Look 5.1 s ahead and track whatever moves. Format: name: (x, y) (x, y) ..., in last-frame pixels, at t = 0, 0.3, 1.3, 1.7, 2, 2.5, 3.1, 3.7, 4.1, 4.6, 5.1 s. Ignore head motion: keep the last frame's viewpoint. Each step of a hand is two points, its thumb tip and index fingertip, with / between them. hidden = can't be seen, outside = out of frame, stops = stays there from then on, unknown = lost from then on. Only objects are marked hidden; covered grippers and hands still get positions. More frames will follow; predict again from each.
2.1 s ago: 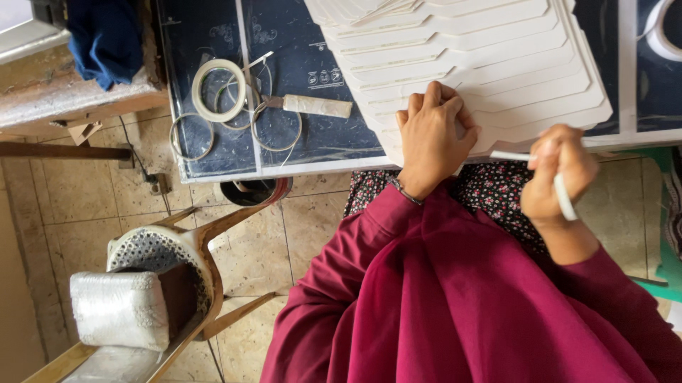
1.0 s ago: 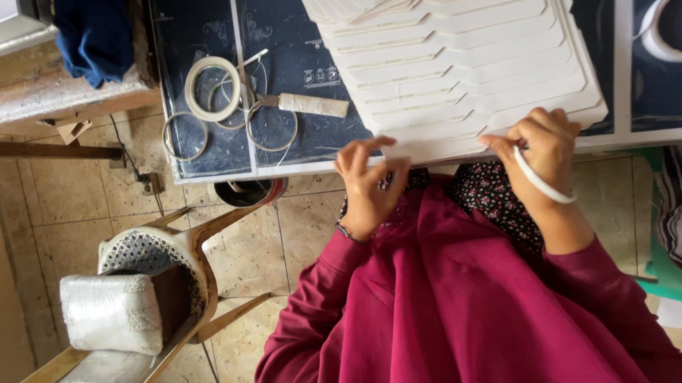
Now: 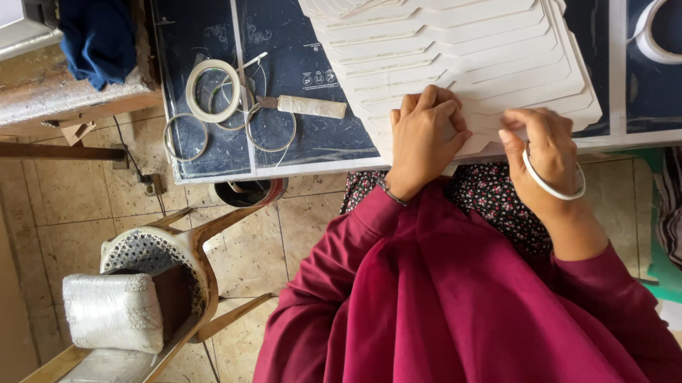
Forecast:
thin, nearly used-up white tape roll: (553, 177) (555, 194) (559, 157) (556, 172) (539, 164) (544, 186) (486, 170) (556, 164) (557, 175) (561, 165) (546, 151)
left hand: (469, 136)/(457, 132) (467, 134)/(456, 130) (397, 164)/(391, 162) (463, 178)/(483, 162) (454, 191)/(450, 189) (467, 135)/(456, 132) (384, 152)/(380, 149) (398, 161)/(391, 164) (448, 169)/(459, 149) (433, 190)/(439, 181) (442, 149)/(445, 151)
right hand: (505, 129)/(507, 121) (551, 150)/(528, 163) (487, 136)/(507, 149) (488, 147)/(509, 148) (504, 114)/(504, 133) (512, 135)/(514, 147) (423, 153)/(435, 173) (482, 137)/(508, 150) (490, 149)/(511, 147) (494, 144)/(510, 132) (475, 140)/(490, 126)

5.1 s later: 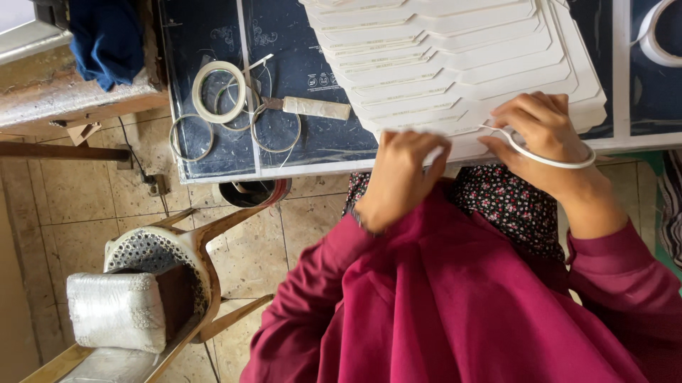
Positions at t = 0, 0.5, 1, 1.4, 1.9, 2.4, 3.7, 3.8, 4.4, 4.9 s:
thin, nearly used-up white tape roll: (550, 152) (548, 178) (510, 155) (477, 151) (567, 140) (564, 150) (493, 171) (483, 168) (558, 159) (554, 179)
left hand: (446, 150)/(449, 152) (477, 127)/(461, 125) (380, 113)/(380, 109) (396, 154)/(390, 150) (404, 153)/(397, 152) (468, 163)/(473, 139) (384, 146)/(380, 141) (385, 159)/(382, 154) (400, 168)/(393, 163) (468, 179)/(478, 154)
right hand: (479, 141)/(493, 127) (518, 126)/(520, 135) (444, 142)/(444, 150) (419, 140)/(434, 156) (489, 127)/(519, 138) (483, 133)/(515, 134) (428, 154)/(439, 171) (417, 150)/(429, 170) (490, 138)/(512, 152) (505, 145)/(513, 148)

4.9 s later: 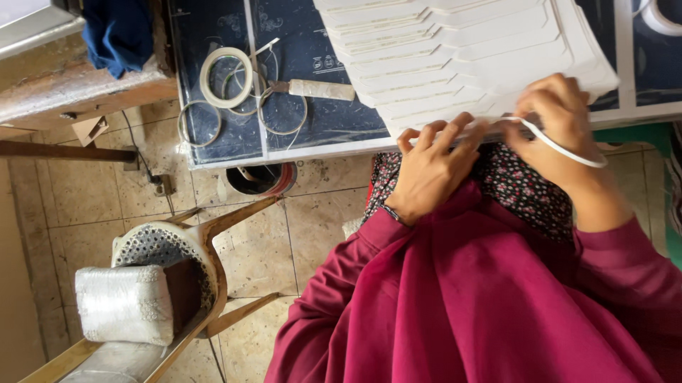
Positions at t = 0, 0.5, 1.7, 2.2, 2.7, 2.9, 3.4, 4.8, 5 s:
thin, nearly used-up white tape roll: (563, 147) (568, 135) (495, 146) (558, 133) (556, 124) (565, 132) (570, 146) (577, 142) (549, 132)
fanned stack of white cardboard blanks: (467, 59) (461, 51) (461, 45) (461, 45) (461, 38) (462, 38) (461, 49) (465, 41) (462, 41)
left hand: (476, 151)/(486, 125) (467, 109)/(466, 105) (410, 134)/(402, 131) (437, 139)/(442, 127) (432, 116)/(429, 112) (475, 105)/(472, 103) (476, 110)/(466, 107) (447, 130)/(459, 116) (417, 105)/(420, 111)
right hand: (512, 118)/(521, 119) (510, 96)/(506, 96) (433, 128)/(454, 130) (484, 116)/(520, 121) (507, 100)/(508, 104) (509, 93)/(503, 94) (537, 98)/(531, 133) (532, 103)/(532, 111) (517, 92)/(511, 104)

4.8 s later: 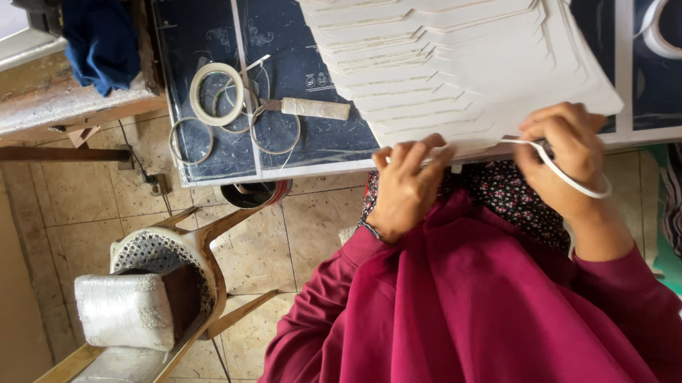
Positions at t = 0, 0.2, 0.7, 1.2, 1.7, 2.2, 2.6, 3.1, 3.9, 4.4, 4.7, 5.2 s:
thin, nearly used-up white tape roll: (572, 176) (545, 161) (554, 179) (497, 168) (508, 173) (550, 168) (538, 162) (552, 174) (485, 167) (539, 155) (555, 162) (546, 168)
left hand: (442, 158)/(454, 146) (411, 131)/(415, 137) (476, 132)/(464, 128) (388, 132)/(377, 134) (403, 164)/(396, 161) (439, 166)/(452, 153) (410, 129)/(421, 130) (472, 137)/(459, 135) (389, 157)/(386, 153) (402, 164)/(395, 162) (408, 164)/(407, 165) (420, 138)/(434, 136)
right hand: (528, 131)/(528, 141) (513, 117)/(507, 131) (524, 126)/(527, 131) (432, 152)/(443, 169) (448, 149)/(468, 154) (478, 141)/(516, 149) (508, 120)/(501, 131) (516, 123)/(518, 128) (422, 150)/(434, 169) (472, 140)/(490, 144) (480, 140)/(513, 147) (522, 118)/(510, 133)

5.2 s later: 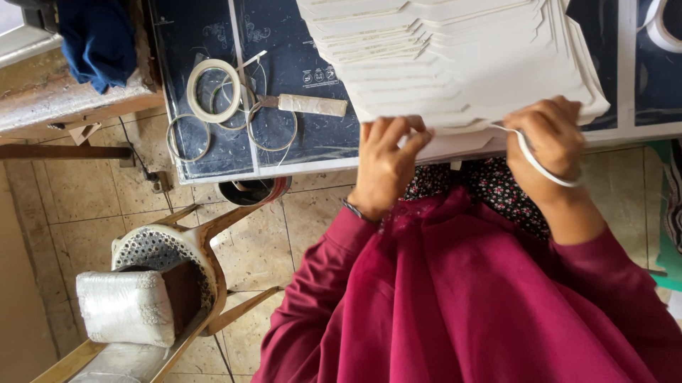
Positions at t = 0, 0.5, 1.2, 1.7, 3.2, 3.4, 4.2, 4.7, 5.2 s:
thin, nearly used-up white tape roll: (545, 163) (554, 171) (490, 162) (496, 171) (521, 149) (517, 163) (430, 175) (256, 81) (256, 81)
fanned stack of white cardboard blanks: (453, 64) (452, 66) (452, 72) (452, 72) (455, 73) (439, 56) stops
left hand: (416, 134)/(431, 132) (468, 131)/(456, 130) (382, 147)/(382, 144) (399, 162)/(391, 158) (436, 155)/(427, 151) (438, 153)/(425, 150) (404, 175)/(405, 173) (198, 87)/(176, 81) (189, 86)/(171, 73)
right hand: (520, 113)/(508, 128) (509, 121)/(515, 99) (423, 148)/(433, 166) (432, 156)/(454, 158) (485, 125)/(475, 145) (500, 132)/(485, 181) (426, 186)/(446, 210) (468, 156)/(461, 144) (482, 157)/(474, 151)

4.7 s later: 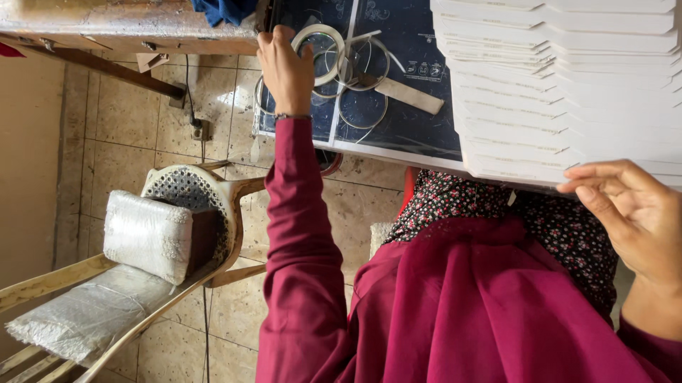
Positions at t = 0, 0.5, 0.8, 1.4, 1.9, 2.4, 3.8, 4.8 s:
fuller cream-white tape roll: (318, 54) (318, 49) (307, 22) (592, 163) (602, 161) (601, 163) (608, 153) (593, 144)
left hand: (309, 47)/(292, 34) (292, 44)/(281, 27) (283, 7)/(285, 8) (573, 128)/(554, 147) (639, 154)/(614, 170) (637, 159)/(618, 169) (619, 157)/(607, 160) (590, 151)/(588, 146)
right hand: (580, 189)/(575, 175) (589, 194)/(581, 187) (597, 193)/(588, 187) (665, 147)/(606, 141) (615, 173)/(607, 171) (627, 172)/(617, 171) (646, 170)/(629, 149) outside/(667, 128)

